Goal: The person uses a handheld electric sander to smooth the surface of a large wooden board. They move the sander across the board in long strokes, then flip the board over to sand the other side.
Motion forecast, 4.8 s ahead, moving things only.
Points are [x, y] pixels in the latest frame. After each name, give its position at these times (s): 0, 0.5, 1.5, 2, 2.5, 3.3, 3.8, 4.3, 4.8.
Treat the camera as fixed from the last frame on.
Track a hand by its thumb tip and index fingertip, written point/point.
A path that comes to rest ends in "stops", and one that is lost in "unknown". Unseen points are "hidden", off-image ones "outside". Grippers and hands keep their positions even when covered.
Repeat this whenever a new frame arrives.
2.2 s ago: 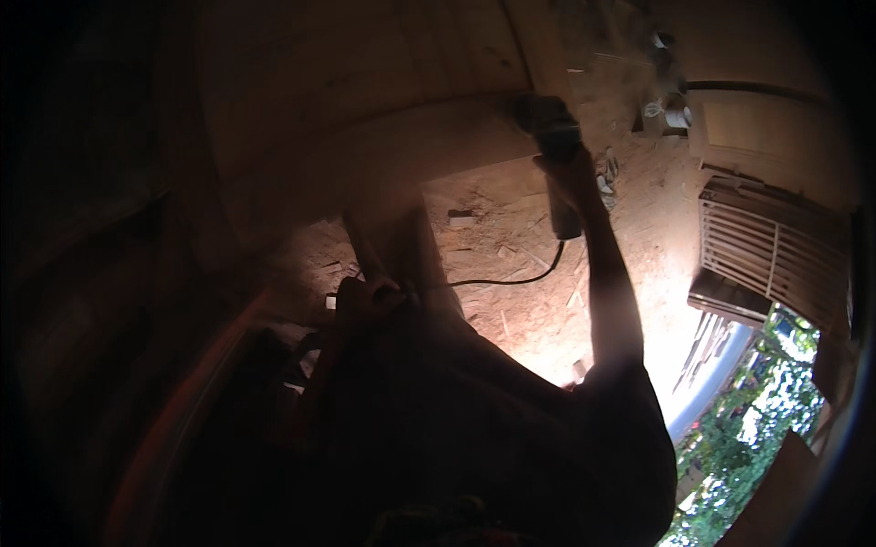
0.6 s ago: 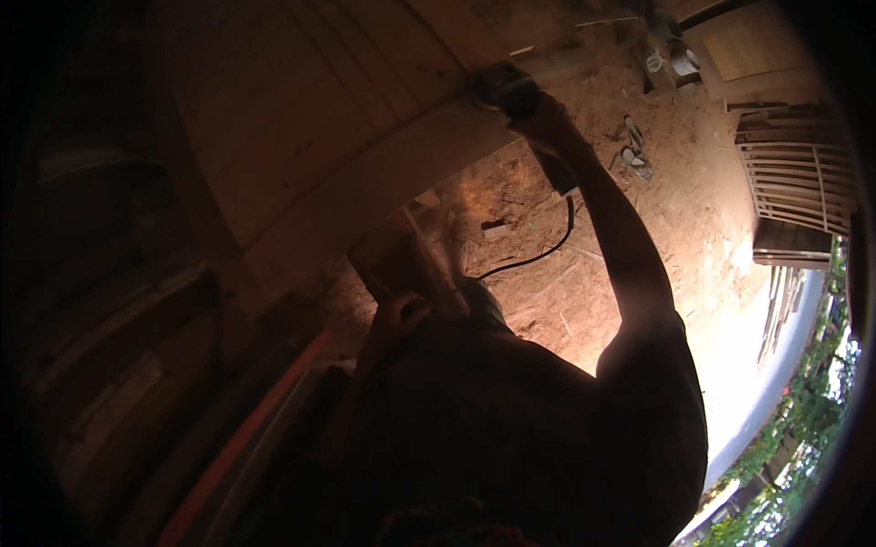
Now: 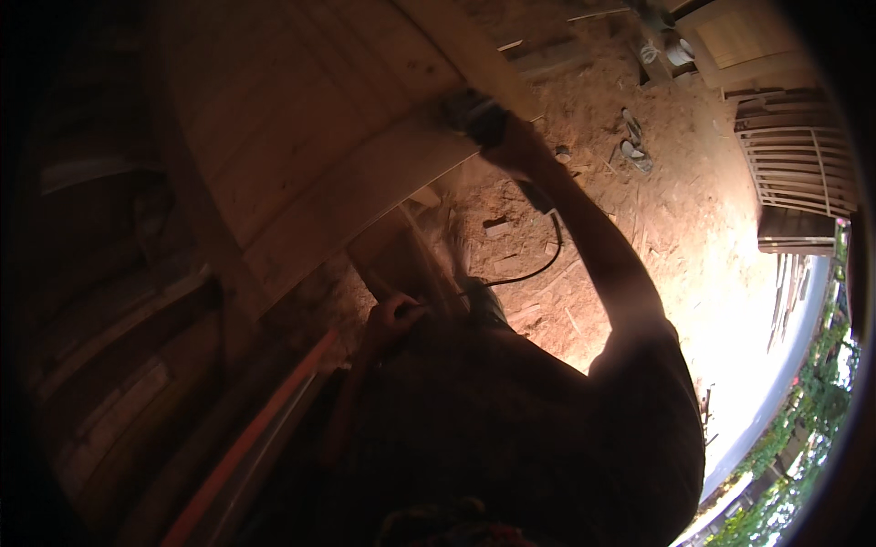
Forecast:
blue and grey corded disc sander: [493, 131] [423, 159] [360, 207] [284, 252] [339, 215] [467, 133] [552, 112] [301, 271] [330, 251]
left hand: [422, 312]/[416, 304] [424, 312]/[418, 303] [386, 359]/[383, 351] [385, 371]/[382, 363] [375, 358]/[374, 348] [408, 330]/[407, 322] [418, 329]/[413, 321] [390, 367]/[386, 359] [384, 362]/[383, 355]
right hand: [479, 151]/[490, 125] [427, 168]/[437, 141] [352, 232]/[358, 204] [282, 279]/[290, 241] [332, 242]/[348, 201] [450, 154]/[468, 132] [530, 120]/[539, 119] [295, 292]/[287, 258] [330, 278]/[337, 235]

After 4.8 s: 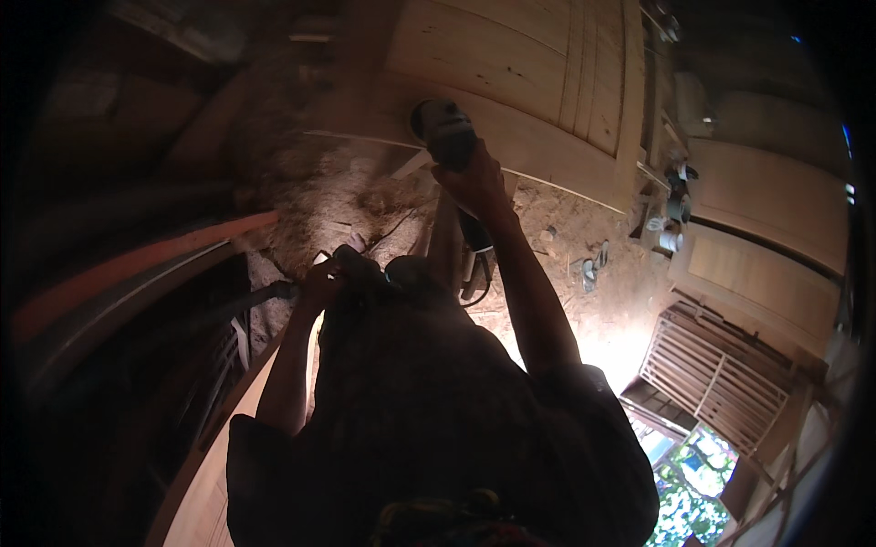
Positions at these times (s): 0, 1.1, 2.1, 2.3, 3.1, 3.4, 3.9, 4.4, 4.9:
blue and grey corded disc sander: [454, 150] [622, 228] [482, 176] [512, 193] [614, 247] [591, 308] [591, 354] [645, 313] [677, 261]
left hand: [346, 279]/[347, 271] [417, 272]/[417, 262] [352, 276]/[356, 266] [367, 275]/[371, 265] [419, 291]/[412, 277] [376, 292]/[372, 283] [419, 308]/[415, 299] [508, 269]/[500, 259] [548, 241]/[539, 238]
right hand: [437, 169]/[466, 146] [611, 226]/[612, 231] [466, 194]/[491, 173] [497, 207]/[521, 187] [603, 242]/[604, 243] [598, 298]/[590, 295] [595, 347]/[588, 349] [645, 310]/[641, 305] [679, 258]/[675, 257]

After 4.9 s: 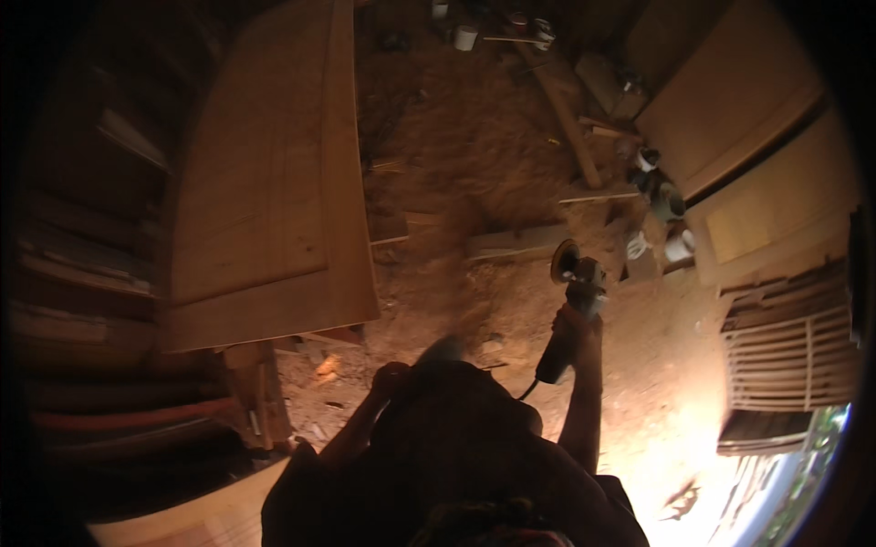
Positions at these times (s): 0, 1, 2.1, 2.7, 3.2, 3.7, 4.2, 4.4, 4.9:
blue and grey corded disc sander: [575, 312] [403, 258] [410, 268] [397, 210] [384, 244] [388, 278] [383, 205] [377, 166] [369, 280]
left hand: [412, 371]/[409, 369] [482, 360]/[482, 361] [467, 358]/[469, 355] [448, 379]/[451, 377] [459, 374]/[463, 369] [460, 387]/[462, 383] [444, 372]/[448, 368] [439, 366]/[441, 363] [452, 378]/[454, 374]
right hand: [572, 307]/[571, 308] [415, 269]/[394, 250] [420, 286]/[394, 268] [404, 226]/[386, 207] [401, 262]/[386, 245] [404, 291]/[376, 277] [392, 220]/[376, 202] [384, 184]/[380, 168] [382, 294]/[360, 276]

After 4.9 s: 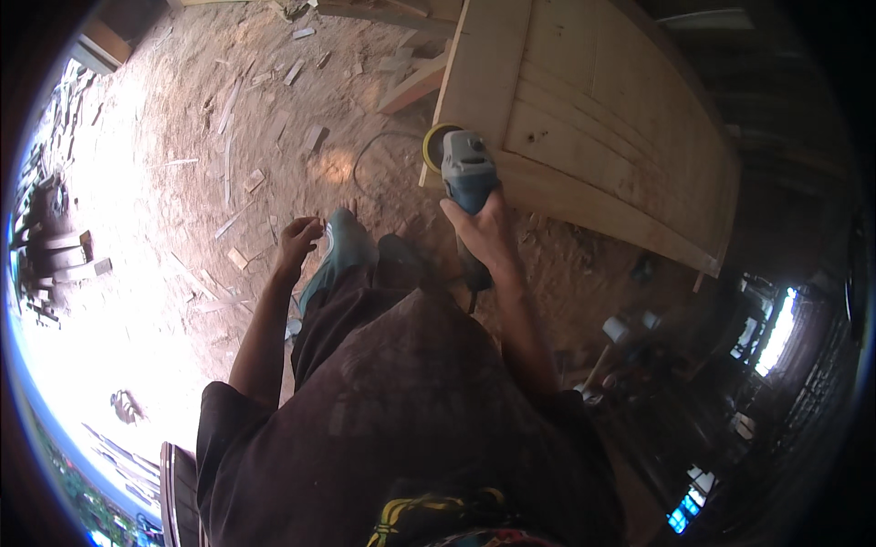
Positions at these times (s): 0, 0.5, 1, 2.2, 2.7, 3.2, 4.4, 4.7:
blue and grey corded disc sander: [471, 190] [535, 208] [598, 234] [501, 215] [562, 246] [598, 257] [465, 199] [510, 203]
left hand: [316, 222]/[319, 222] [341, 196]/[342, 196] [432, 133]/[419, 133] [331, 296]/[333, 295] [370, 229]/[368, 225] [454, 215]/[450, 215] [445, 243]/[449, 246] [421, 235]/[423, 237]
right hand: [451, 200]/[478, 180] [515, 214]/[537, 201] [585, 235]/[592, 233] [486, 233]/[510, 208] [546, 255]/[563, 238] [585, 261]/[595, 250] [462, 222]/[479, 191] [504, 220]/[525, 196]

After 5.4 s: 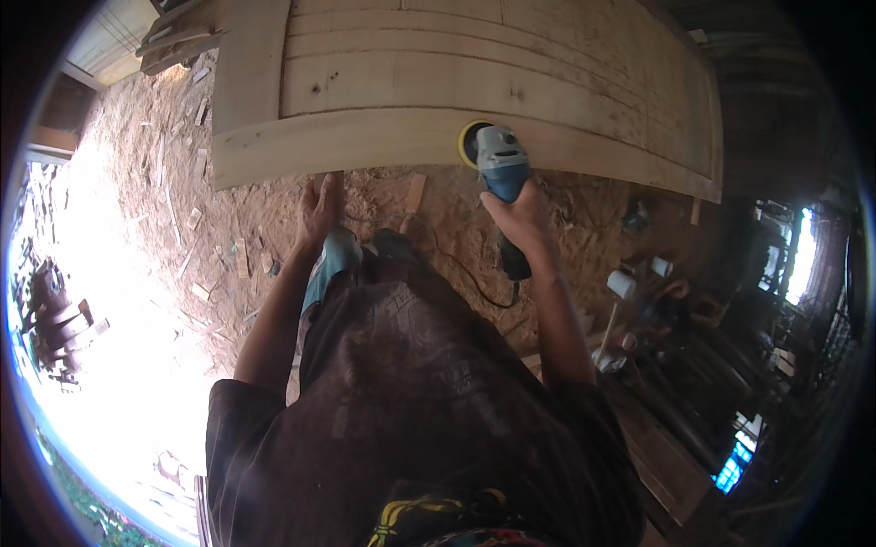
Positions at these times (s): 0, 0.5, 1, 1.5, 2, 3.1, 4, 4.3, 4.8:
blue and grey corded disc sander: [506, 182] [588, 195] [514, 165] [403, 150] [541, 170] [480, 191] [489, 200] [536, 205] [603, 207]
left hand: [329, 176]/[334, 176] [309, 182]/[314, 180] [330, 174]/[324, 175] [342, 176]/[330, 177] [343, 184]/[311, 163] [333, 182]/[310, 156] [294, 176]/[298, 175] [290, 177]/[285, 179] [273, 177]/[274, 177]
right hand: [488, 194]/[513, 175] [571, 198]/[580, 196] [491, 177]/[504, 170] [388, 173]/[417, 141] [523, 180]/[544, 159] [459, 209]/[472, 195] [471, 214]/[496, 193] [520, 216]/[542, 201] [590, 212]/[600, 203]

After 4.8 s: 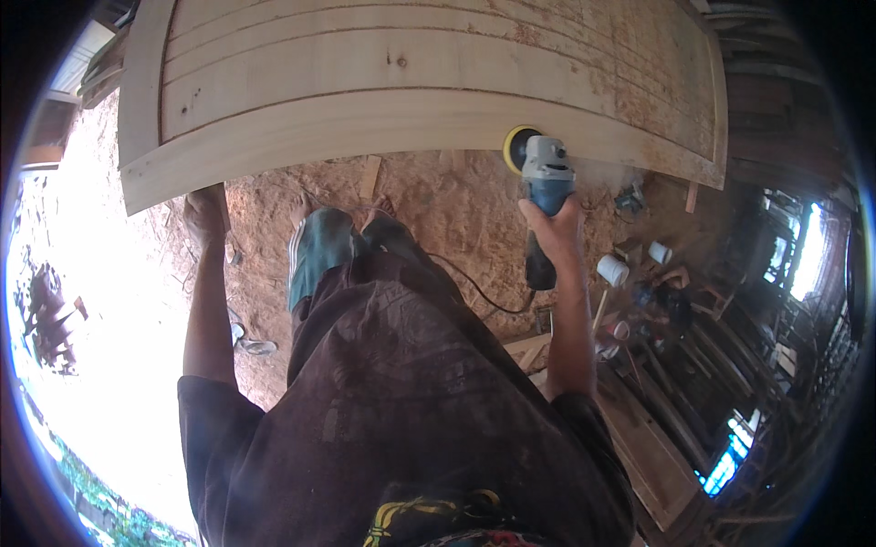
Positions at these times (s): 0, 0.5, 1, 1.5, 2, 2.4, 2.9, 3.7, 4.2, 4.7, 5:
blue and grey corded disc sander: [547, 193] [588, 214] [276, 177] [438, 161] [537, 166] [606, 172] [391, 143] [472, 143] [563, 151] [634, 176] [608, 201]
left hand: [191, 186]/[200, 182] [199, 180]/[206, 181] [204, 179]/[210, 176] [202, 180]/[210, 177] [196, 186]/[206, 186] [189, 194]/[196, 199] [198, 181]/[209, 180] [198, 185]/[208, 185] [184, 196]/[178, 205] [198, 156]/[167, 155] [206, 132]/[167, 133]
right hand: [526, 200]/[547, 188] [578, 203]/[585, 197] [282, 199]/[299, 156] [416, 182]/[447, 148] [515, 182]/[535, 164] [586, 170]/[594, 171] [364, 174]/[390, 146] [449, 161]/[477, 129] [544, 163]/[565, 143] [621, 170]/[624, 173] [596, 193]/[595, 194]

